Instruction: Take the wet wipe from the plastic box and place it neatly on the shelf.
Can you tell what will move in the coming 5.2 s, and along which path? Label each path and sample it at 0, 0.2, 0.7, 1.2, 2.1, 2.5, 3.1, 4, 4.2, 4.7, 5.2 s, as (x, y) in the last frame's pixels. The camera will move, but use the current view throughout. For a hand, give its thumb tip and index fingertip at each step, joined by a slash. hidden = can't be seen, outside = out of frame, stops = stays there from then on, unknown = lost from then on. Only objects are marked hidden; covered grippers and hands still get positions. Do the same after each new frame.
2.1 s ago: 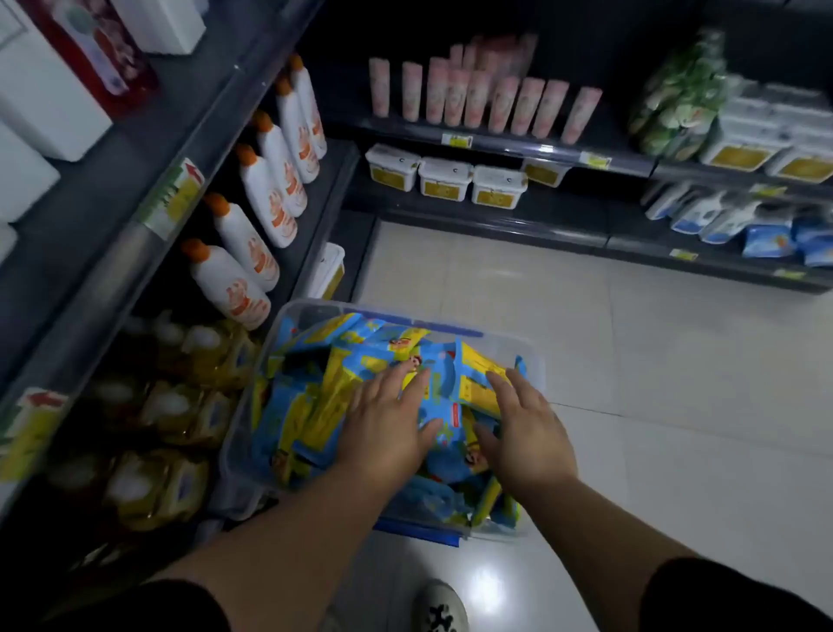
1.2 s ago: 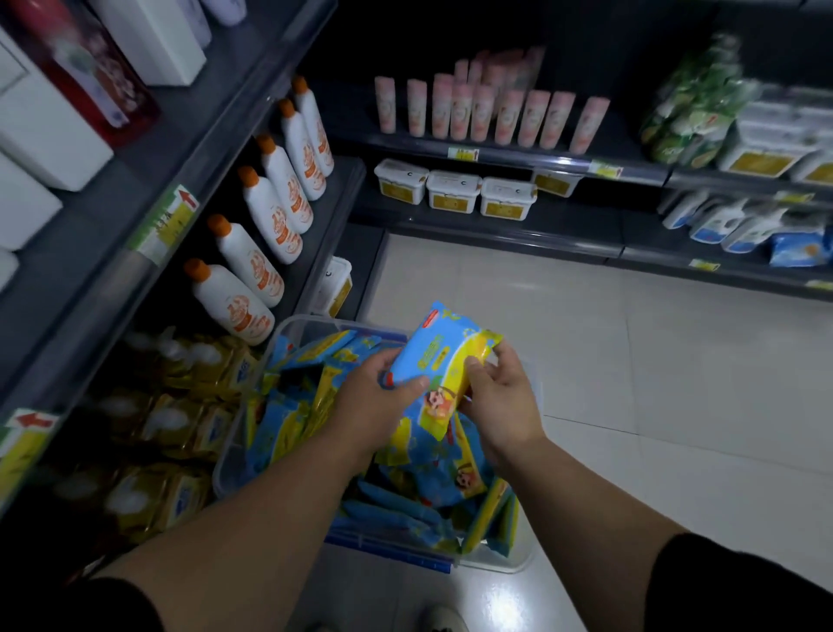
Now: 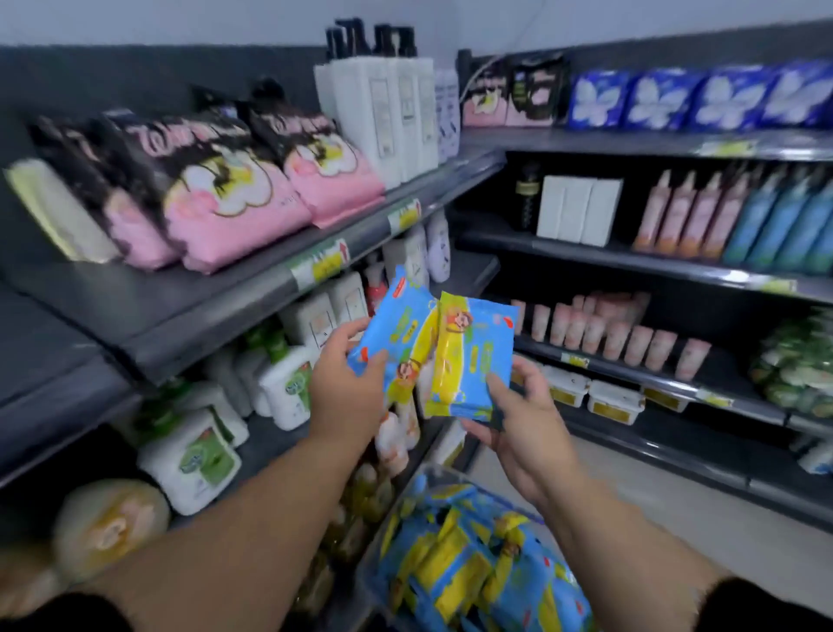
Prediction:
blue and yellow wet wipe pack: (398, 336) (312, 249) outside hidden hidden hidden hidden hidden hidden hidden hidden
blue and yellow wet wipe pack: (471, 356) (406, 275) (60, 183) outside hidden hidden hidden hidden hidden hidden hidden
left hand: (382, 352)/(376, 325) (300, 268)/(288, 232) outside unknown
right hand: (489, 378)/(494, 361) (420, 290)/(425, 267) outside unknown

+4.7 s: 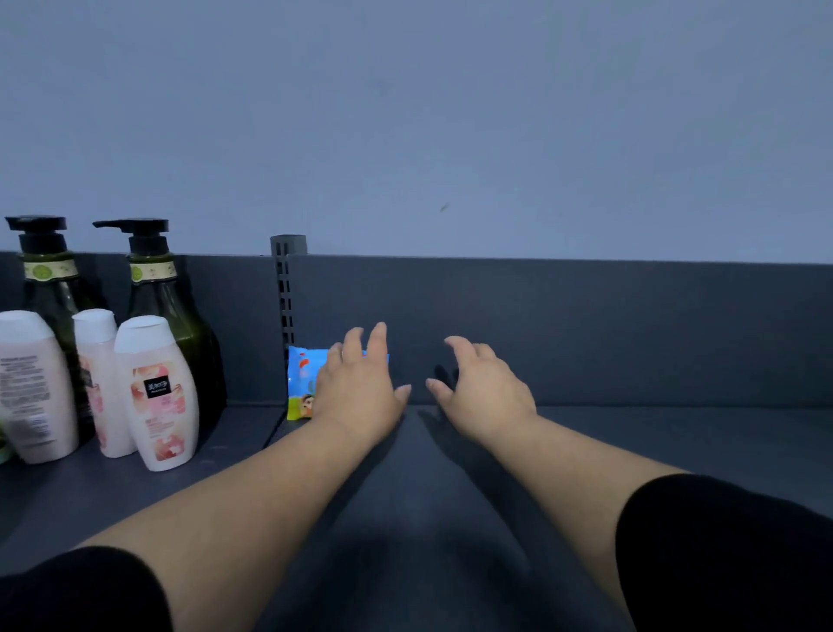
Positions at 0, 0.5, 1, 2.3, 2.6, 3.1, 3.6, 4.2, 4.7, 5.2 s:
left hand: (410, 378)/(375, 315) outside unknown
right hand: (431, 371)/(448, 331) outside unknown

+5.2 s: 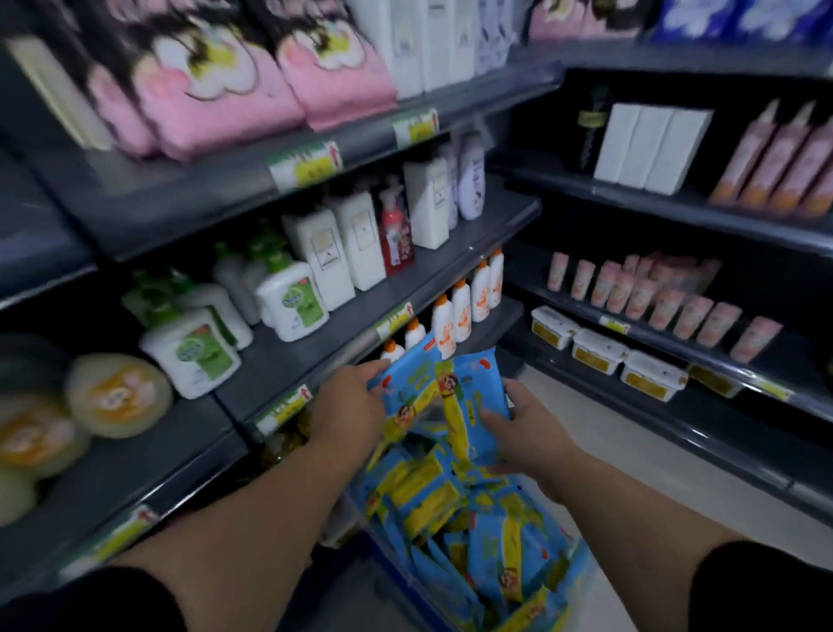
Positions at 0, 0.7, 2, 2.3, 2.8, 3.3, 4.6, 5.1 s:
blue and yellow wet wipe pack: (471, 404) outside hidden hidden hidden hidden hidden hidden
right hand: (479, 405)/(485, 383) outside unknown

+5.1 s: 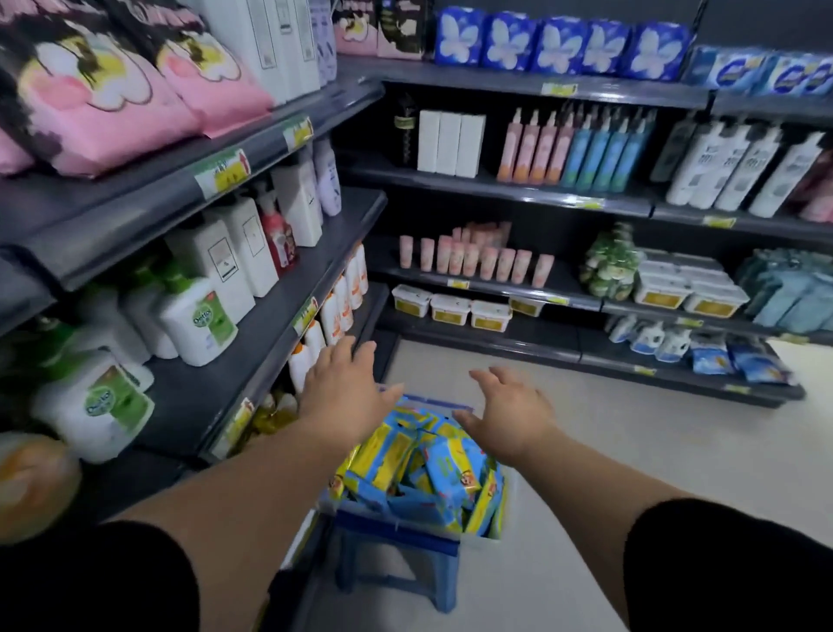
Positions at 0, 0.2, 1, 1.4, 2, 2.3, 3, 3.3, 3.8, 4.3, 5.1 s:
blue and yellow wet wipe pack: hidden hidden (399, 430) (399, 428) (363, 374) (323, 362) outside hidden hidden hidden hidden
blue and yellow wet wipe pack: (453, 466) (453, 466) (453, 466) (434, 463) (426, 384) (390, 351) (168, 566) hidden hidden hidden hidden
left hand: (403, 376)/(369, 330) (383, 382)/(359, 347) (413, 452)/(400, 415) (395, 440)/(401, 411) (352, 354)/(346, 343) (319, 354)/(314, 344) outside unknown
right hand: (452, 403)/(472, 362) (439, 411)/(457, 383) (440, 472)/(451, 430) (444, 460)/(431, 424) (430, 370)/(444, 346) (401, 346)/(427, 320) (220, 529)/(256, 516) unknown

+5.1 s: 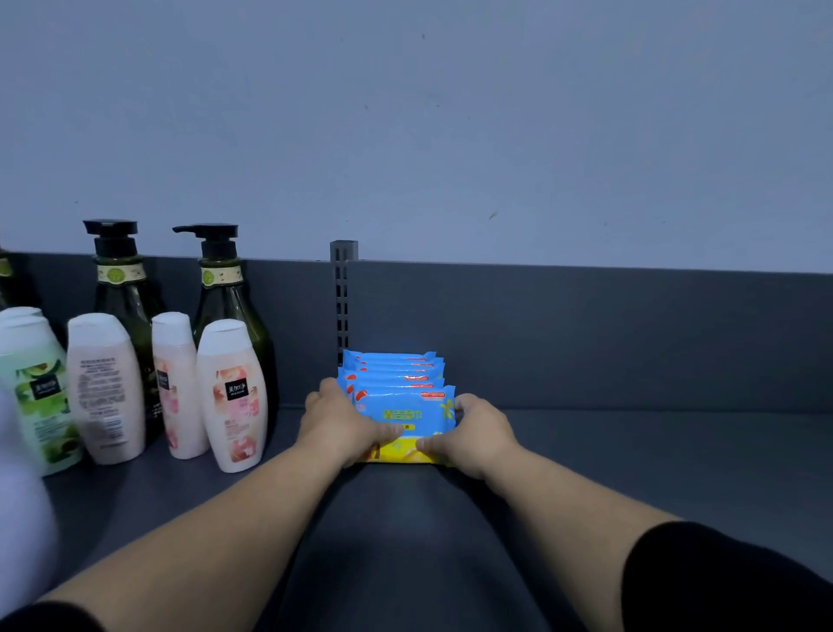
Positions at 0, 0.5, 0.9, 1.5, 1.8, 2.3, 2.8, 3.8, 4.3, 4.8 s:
blue and yellow wet wipe pack: (405, 424) (409, 428) (421, 432) stops
left hand: (400, 430)/(347, 391) (401, 429)/(346, 379) (606, 429)/(550, 346) unknown
right hand: (420, 442)/(441, 416) (437, 446)/(458, 391) (651, 455)/(667, 385) unknown

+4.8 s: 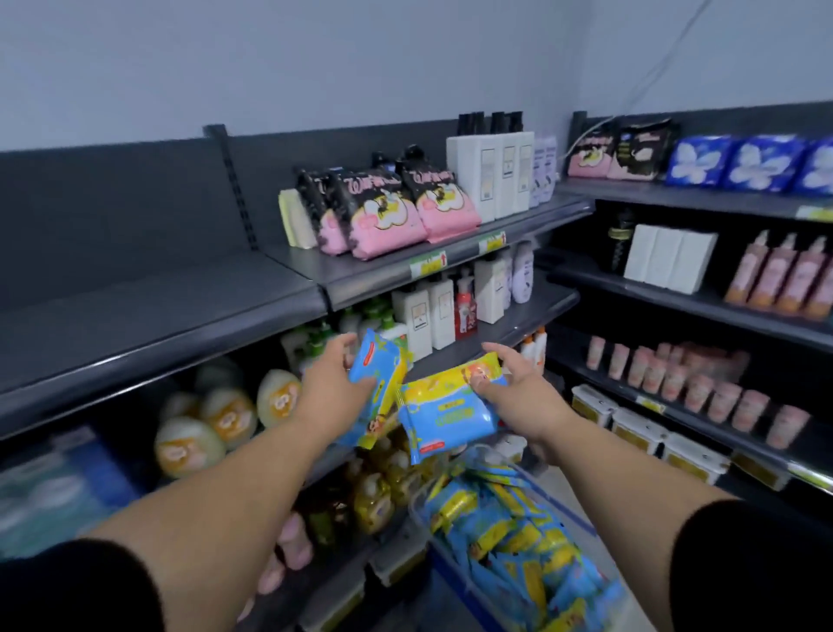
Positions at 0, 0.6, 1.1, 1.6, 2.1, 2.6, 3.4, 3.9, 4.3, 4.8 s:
blue and yellow wet wipe pack: (376, 388) outside outside outside outside outside outside stops
blue and yellow wet wipe pack: (450, 407) outside outside outside outside outside outside outside outside outside
left hand: (374, 380)/(357, 341) outside unknown
right hand: (470, 373)/(479, 343) outside outside outside outside outside outside outside outside outside

